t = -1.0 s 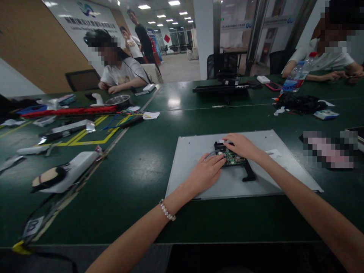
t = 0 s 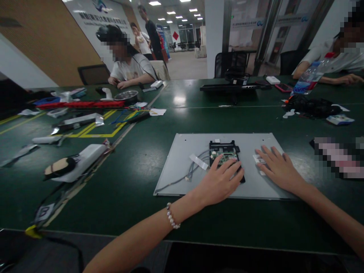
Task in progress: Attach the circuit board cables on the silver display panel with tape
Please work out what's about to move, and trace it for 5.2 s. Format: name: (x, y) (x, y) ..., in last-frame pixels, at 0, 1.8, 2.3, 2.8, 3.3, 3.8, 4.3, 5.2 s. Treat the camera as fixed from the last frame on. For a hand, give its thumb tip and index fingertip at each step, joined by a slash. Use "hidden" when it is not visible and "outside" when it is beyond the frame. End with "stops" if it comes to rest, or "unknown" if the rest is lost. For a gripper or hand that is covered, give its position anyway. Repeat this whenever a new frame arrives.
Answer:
silver display panel: (227, 165) (174, 158) stops
left hand: (239, 184)/(243, 172) (211, 157)/(214, 146) (189, 160)/(187, 148) (179, 144)/(176, 138) (180, 149)/(175, 141) (173, 138)/(170, 133) (167, 130)/(170, 131) (141, 143)/(138, 139)
right hand: (259, 165)/(256, 151) (201, 162)/(199, 149) stops

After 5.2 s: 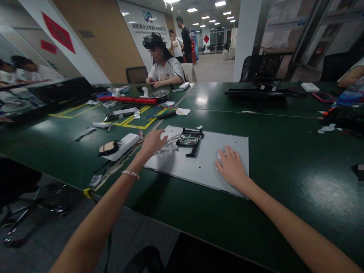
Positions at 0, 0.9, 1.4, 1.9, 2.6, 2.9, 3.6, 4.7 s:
silver display panel: (195, 158) (195, 158) (195, 158) (195, 158) (195, 158) (195, 158) (200, 166) (236, 177)
long white tape strip: (169, 149) (169, 148) (168, 141) (191, 121) (194, 124) stops
left hand: (168, 136)/(166, 132) (163, 146)/(162, 145) (161, 135)/(163, 135) (184, 122)/(185, 120) (179, 128)/(176, 125) (172, 135)/(166, 134) (178, 140)/(171, 140) (191, 153)/(188, 145)
right hand: (217, 162)/(220, 150) (217, 162)/(220, 150) (217, 161)/(220, 150) (217, 161)/(220, 150) (216, 161)/(220, 149) (216, 161)/(220, 150) (227, 170)/(228, 157) (288, 163)/(290, 148)

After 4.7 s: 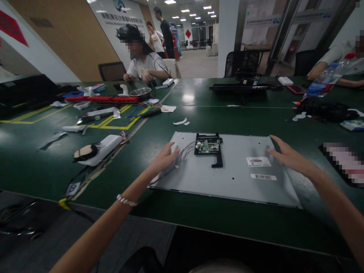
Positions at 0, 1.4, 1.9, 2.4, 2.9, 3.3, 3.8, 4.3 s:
silver display panel: (223, 167) (237, 168) stops
green circuit board in black bracket with cables: (208, 146) (227, 154) (232, 158) stops
short white tape piece: (187, 123) (187, 123) (187, 123) (187, 123) (186, 119) (187, 120) (201, 129) (226, 144)
long white tape strip: (180, 122) (180, 122) (180, 122) hidden hidden hidden hidden (216, 145)
left hand: (179, 150)/(176, 143) (220, 165)/(224, 139) (228, 171)/(231, 144) (194, 126)/(192, 117) (186, 122)/(184, 123) (186, 122)/(183, 124) (184, 122)/(184, 123) (221, 144)/(224, 145)
right hand: (268, 149)/(269, 136) (264, 153)/(265, 143) (246, 159)/(243, 141) (239, 171)/(235, 146) (240, 170)/(235, 147) (239, 170)/(236, 146) (240, 170)/(235, 147) (239, 154)/(234, 139)

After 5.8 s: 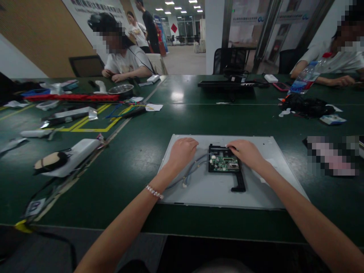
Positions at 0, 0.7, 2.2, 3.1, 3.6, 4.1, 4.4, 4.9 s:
silver display panel: (229, 170) (229, 170) (229, 170) (229, 170) (229, 170) (229, 170) (229, 170) (211, 171)
long white tape strip: (200, 146) (195, 146) (190, 170) (193, 169) (197, 172) (117, 159) stops
left hand: (194, 147)/(198, 148) (198, 146)/(201, 145) (185, 184)/(190, 169) (195, 175)/(196, 167) (196, 177)/(193, 162) (195, 174)/(191, 158) (193, 176)/(192, 161) (191, 179)/(193, 166)
right hand: (231, 148)/(226, 147) (226, 148)/(222, 144) (203, 174)/(199, 175) (201, 193)/(199, 184) (230, 166)/(224, 162) (283, 167)/(280, 158) (274, 176)/(272, 162) (252, 177)/(248, 163)

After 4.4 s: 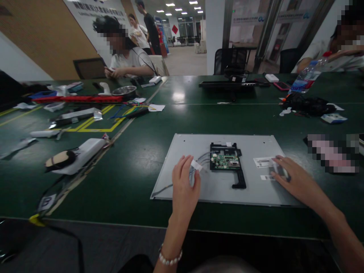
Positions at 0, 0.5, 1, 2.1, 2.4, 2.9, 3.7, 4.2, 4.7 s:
silver display panel: (229, 168) (213, 168) (188, 162) (167, 159) stops
green circuit board in black bracket with cables: (225, 159) (225, 159) (225, 159) (225, 159) (225, 159) (161, 141) (156, 138) stops
short white tape piece: (229, 144) (229, 144) (229, 144) (229, 144) (229, 144) (229, 144) (161, 124) (166, 124) (159, 125)
left hand: (195, 172)/(194, 158) (194, 175)/(195, 162) (194, 177)/(196, 164) (194, 178)/(196, 166) (179, 166)/(176, 150) (169, 152)/(162, 141) (161, 131)/(162, 122) (164, 129)/(167, 123) (141, 124)/(149, 123)
right hand: (274, 174)/(272, 160) (252, 175)/(249, 160) (220, 169)/(216, 156) (193, 166)/(192, 152) (191, 165)/(191, 152) unknown

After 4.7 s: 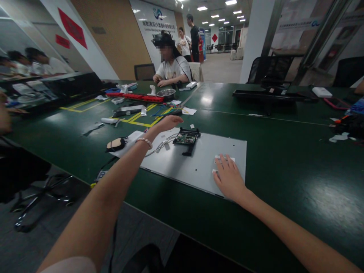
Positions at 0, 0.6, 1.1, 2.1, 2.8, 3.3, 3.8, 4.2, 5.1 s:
silver display panel: (193, 159) (193, 159) (193, 159) (194, 160) (218, 170) (238, 177) (250, 181) (256, 182) (257, 182)
green circuit board in black bracket with cables: (187, 138) (187, 138) (187, 138) (187, 138) (187, 138) (187, 138) (187, 138) (187, 138) (238, 154)
long white tape strip: (166, 143) (164, 140) (188, 117) (191, 122) stops
left hand: (177, 123)/(182, 123) (162, 140)/(162, 140) (186, 120)/(187, 122) (160, 137)/(157, 133) (173, 138)/(171, 137) (190, 143)/(185, 146) (198, 143)/(193, 150) (201, 146)/(197, 150) (205, 147)/(201, 150)
right hand: (214, 172)/(216, 159) (214, 172)/(215, 159) (214, 171)/(215, 159) (215, 176)/(217, 161) (293, 158)/(279, 154) (314, 160)/(314, 154) (304, 168)/(316, 154) (303, 170)/(313, 157) (244, 166)/(241, 139)

